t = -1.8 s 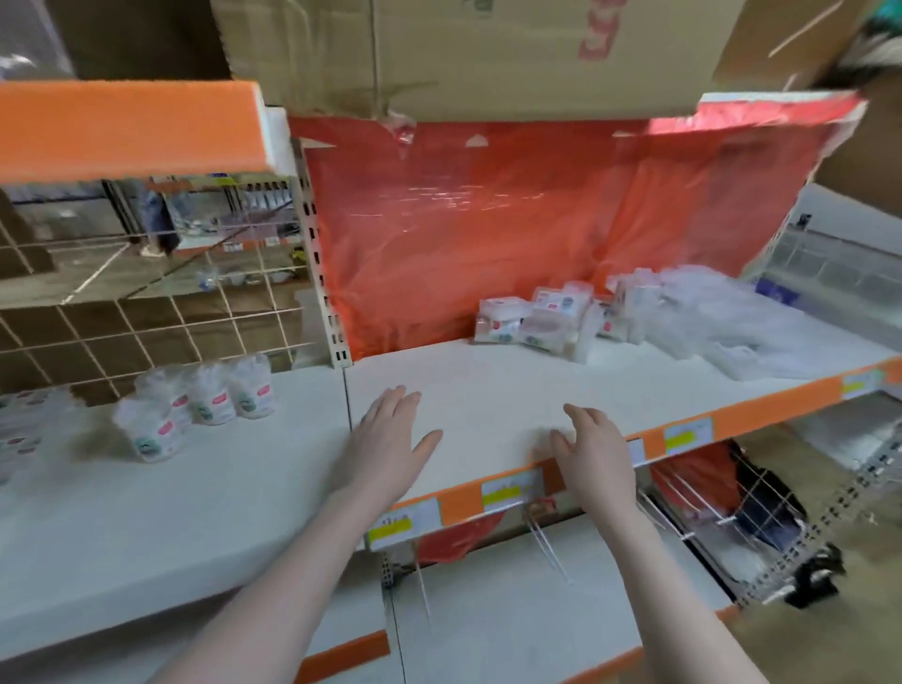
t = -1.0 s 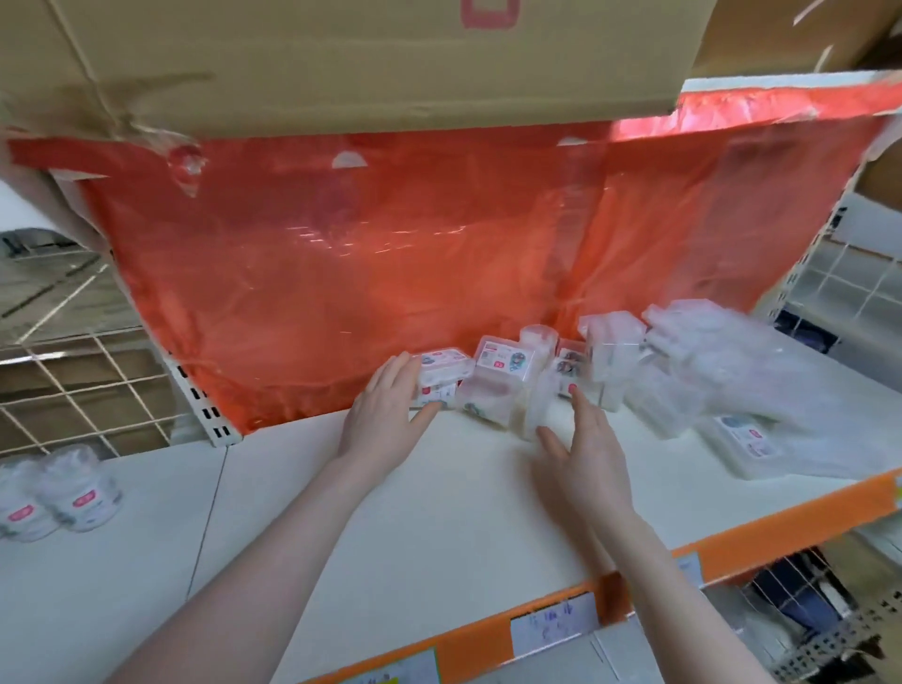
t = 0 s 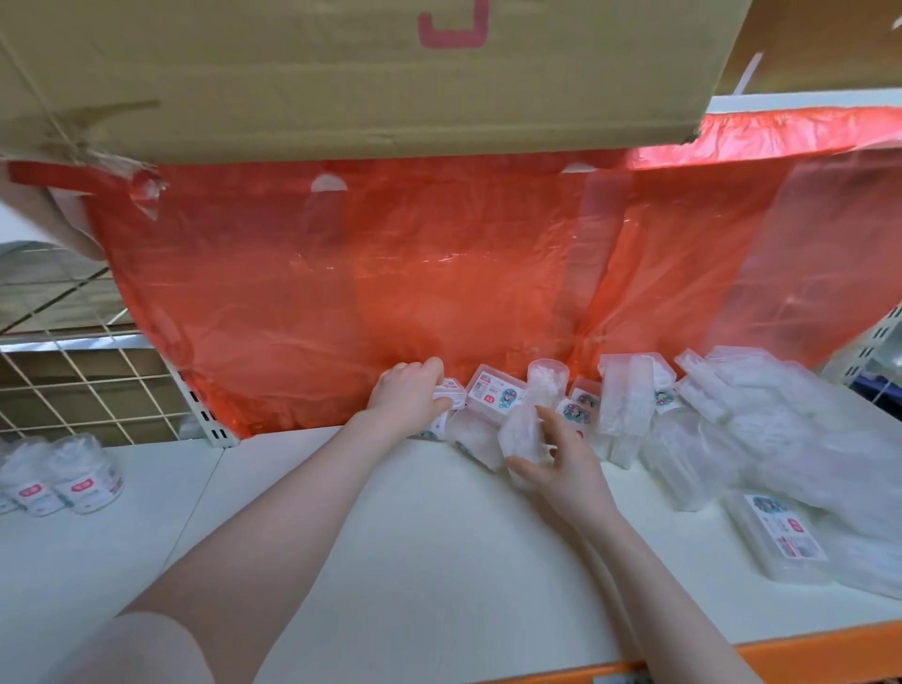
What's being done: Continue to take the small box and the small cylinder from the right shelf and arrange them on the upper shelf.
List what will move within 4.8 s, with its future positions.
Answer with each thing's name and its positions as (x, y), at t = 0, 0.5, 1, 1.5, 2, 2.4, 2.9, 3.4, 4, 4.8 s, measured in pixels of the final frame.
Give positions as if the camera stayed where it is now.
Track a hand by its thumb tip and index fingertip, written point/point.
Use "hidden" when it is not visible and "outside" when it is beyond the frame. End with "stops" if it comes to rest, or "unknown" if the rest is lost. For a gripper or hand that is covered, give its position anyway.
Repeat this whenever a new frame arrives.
small clear labeled box: (445, 395) (433, 405) (377, 474) (123, 619) outside outside outside outside outside outside
small clear labeled box: (523, 440) (532, 440) (506, 479) (290, 577) outside outside outside outside outside outside
left hand: (447, 395)/(435, 378) (437, 420)/(412, 401) (387, 497)/(376, 440) (127, 661)/(122, 569) outside outside outside outside outside outside
right hand: (508, 460)/(529, 407) (518, 466)/(544, 412) (497, 502)/(515, 431) (281, 612)/(294, 527) outside outside outside outside outside outside

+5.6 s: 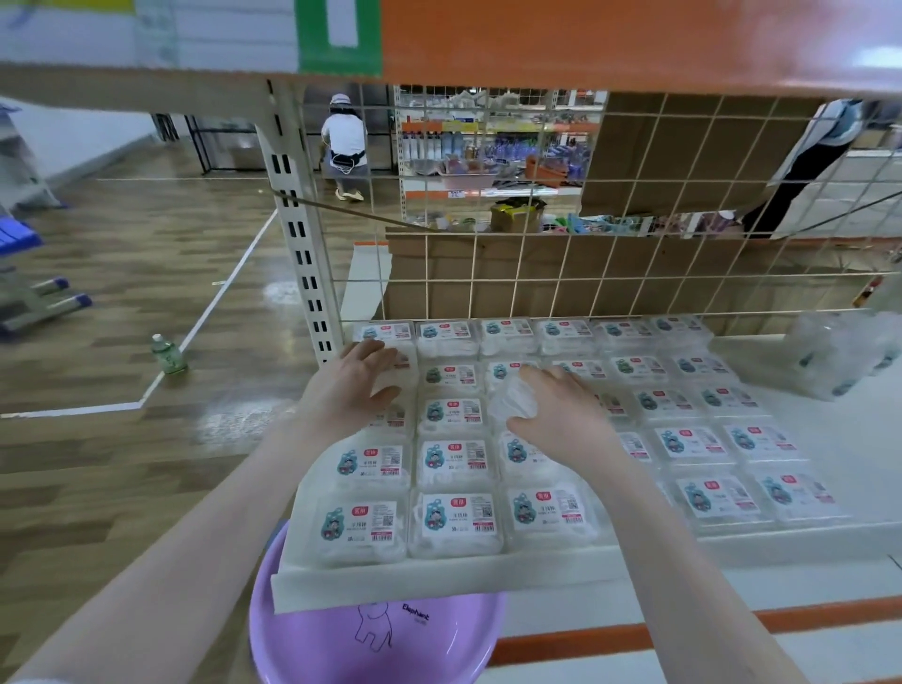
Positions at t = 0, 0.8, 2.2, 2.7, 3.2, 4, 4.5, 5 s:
small clear labeled box: (513, 399) (487, 384) (512, 403) (505, 405) (513, 407) (459, 377) (444, 363) (448, 365)
left hand: (395, 385)/(394, 347) (399, 450)/(374, 411) (398, 450)/(374, 411) (398, 450)/(372, 412) (398, 448)/(372, 411) (397, 448)/(374, 411) (397, 449)/(371, 412) (418, 450)/(390, 414)
right hand: (510, 413)/(519, 372) (473, 408)/(470, 358) (529, 446)/(506, 365) (549, 408)/(461, 388) (490, 439)/(508, 382) (454, 393)/(456, 351) (443, 379)/(444, 344) (533, 399)/(545, 377)

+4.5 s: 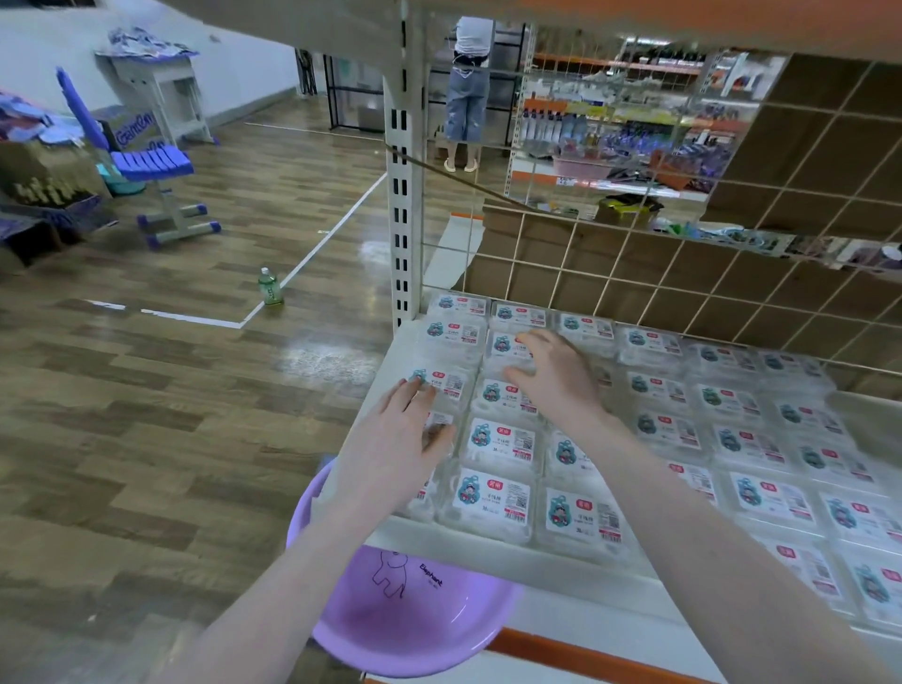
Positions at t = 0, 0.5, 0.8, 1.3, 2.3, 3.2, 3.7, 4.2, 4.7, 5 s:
left hand: (448, 418)/(431, 377) (467, 425)/(449, 384) (572, 454)/(552, 411) outside outside outside outside outside outside outside
right hand: (508, 362)/(517, 328) (597, 405)/(617, 386) (754, 519)/(788, 494) outside outside outside outside outside stops

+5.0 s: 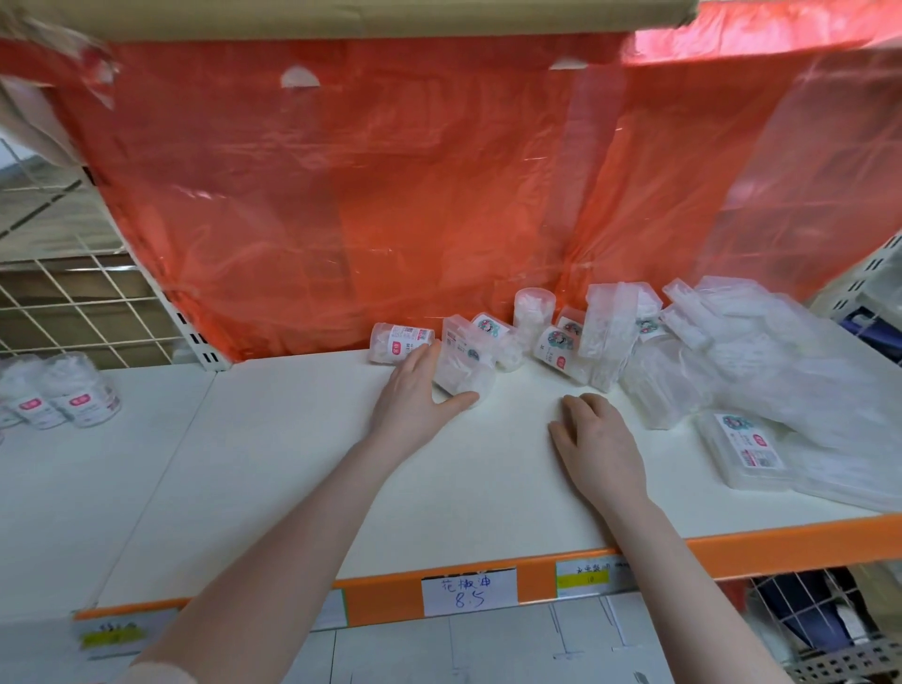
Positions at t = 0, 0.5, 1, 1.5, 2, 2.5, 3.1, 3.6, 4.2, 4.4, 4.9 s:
small clear labeled cylinder: (461, 372) (450, 386) (368, 422) (356, 430) (361, 431) (361, 439) (375, 425) (307, 431) (265, 454) (188, 471) outside
small clear labeled box: (469, 341) (469, 341) (467, 345) (460, 363) (467, 393) (458, 389) (472, 394) (452, 424) (408, 435) (353, 448) (136, 482)
left hand: (473, 390)/(434, 334) (456, 406)/(425, 346) (380, 442)/(342, 375) (370, 458)/(327, 384) (370, 446)/(348, 384) (359, 463)/(365, 395) (374, 440)/(390, 389) (312, 433)/(314, 381) (261, 455)/(271, 395) (180, 477)/(197, 408) outside
right hand: (556, 420)/(567, 403) (553, 420)/(563, 403) (488, 352)/(498, 326) (482, 367)/(479, 342) (490, 392)/(490, 377) (451, 405)/(473, 392) (467, 413)/(482, 382) (457, 444)/(454, 398) (409, 457)/(413, 419) (354, 470)/(358, 423) (114, 509)/(138, 470)

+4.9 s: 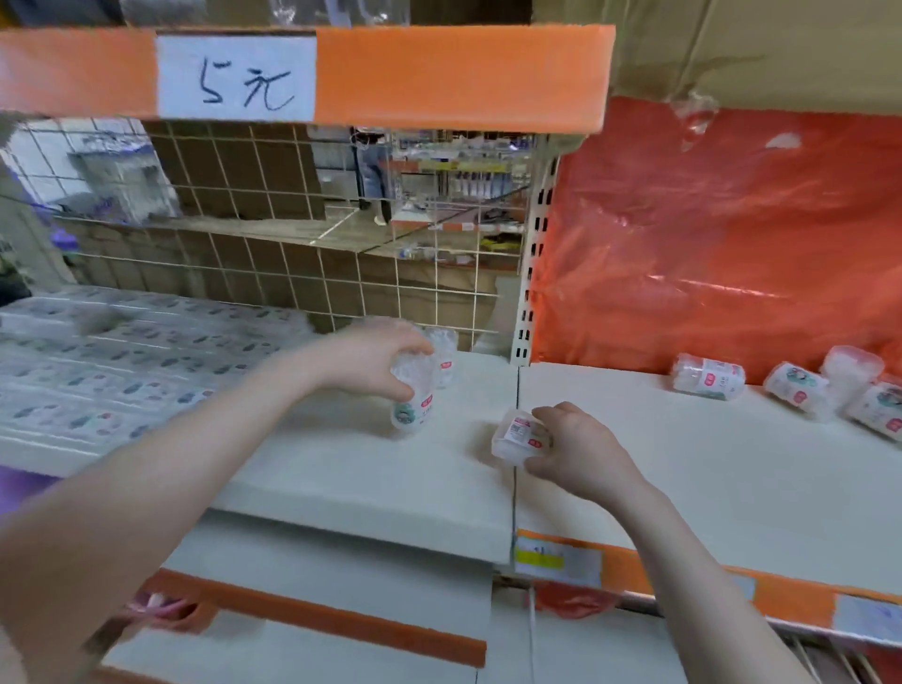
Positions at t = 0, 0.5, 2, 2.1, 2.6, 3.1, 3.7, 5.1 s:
small clear labeled cylinder: (411, 392) (384, 352) (375, 368) (375, 368) (375, 368) (375, 368) (375, 368) hidden
small clear labeled box: (521, 439) (467, 420) (465, 437) (466, 437) (465, 437) (449, 435) (369, 436) (123, 349)
left hand: (411, 388)/(433, 344) (377, 351)/(398, 327) (349, 357)/(353, 345) (350, 356)/(354, 344) (348, 363)/(363, 335) (342, 360)/(358, 334) (241, 408)/(241, 364) (26, 374)/(32, 350)
right hand: (524, 454)/(530, 429) (469, 438)/(481, 406) (464, 452)/(477, 422) (464, 452)/(478, 423) (462, 450)/(476, 425) (447, 451)/(462, 423) (367, 453)/(385, 418) (116, 357)/(151, 328)

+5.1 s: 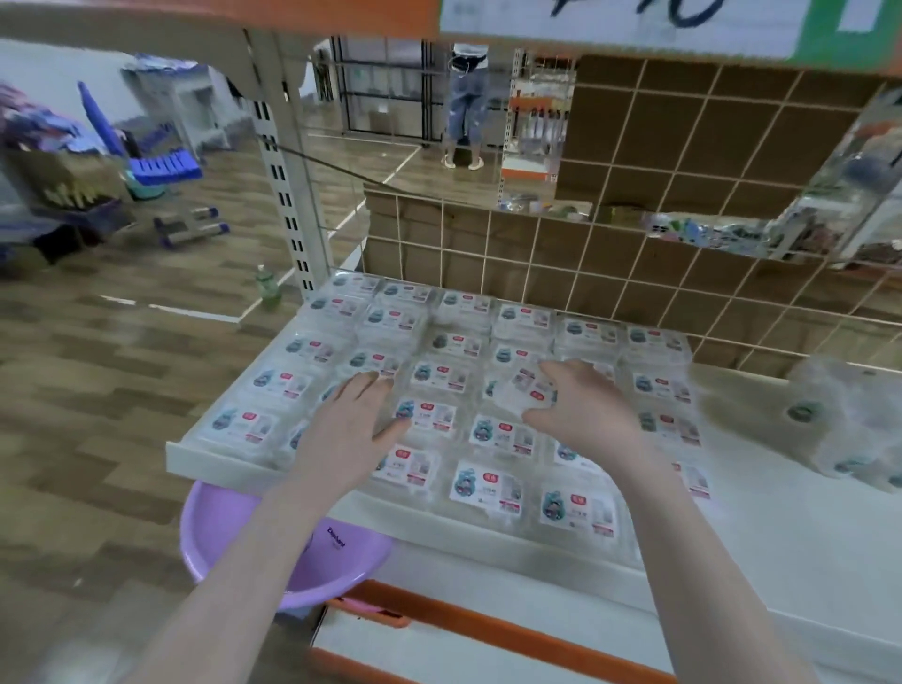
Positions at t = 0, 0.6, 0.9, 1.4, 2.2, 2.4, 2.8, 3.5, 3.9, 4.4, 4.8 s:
small clear labeled box: (526, 391) (475, 383) (477, 386) (484, 380) (469, 361) (458, 342) (448, 331) (449, 331) (449, 331) hidden hidden
left hand: (405, 416)/(388, 378) (379, 401)/(371, 372) (380, 399)/(371, 371) (379, 400)/(371, 371) (380, 398)/(371, 367) (380, 398)/(373, 369) (379, 398)/(372, 367) (378, 399)/(369, 370) (440, 411)/(436, 380) outside/(877, 560) outside
right hand: (527, 403)/(536, 358) (459, 391)/(488, 360) (493, 420)/(457, 339) (471, 406)/(461, 341) (464, 379)/(466, 332) (453, 356)/(476, 345) (439, 342)/(459, 318) (476, 348)/(499, 340) (629, 509)/(670, 495) outside outside

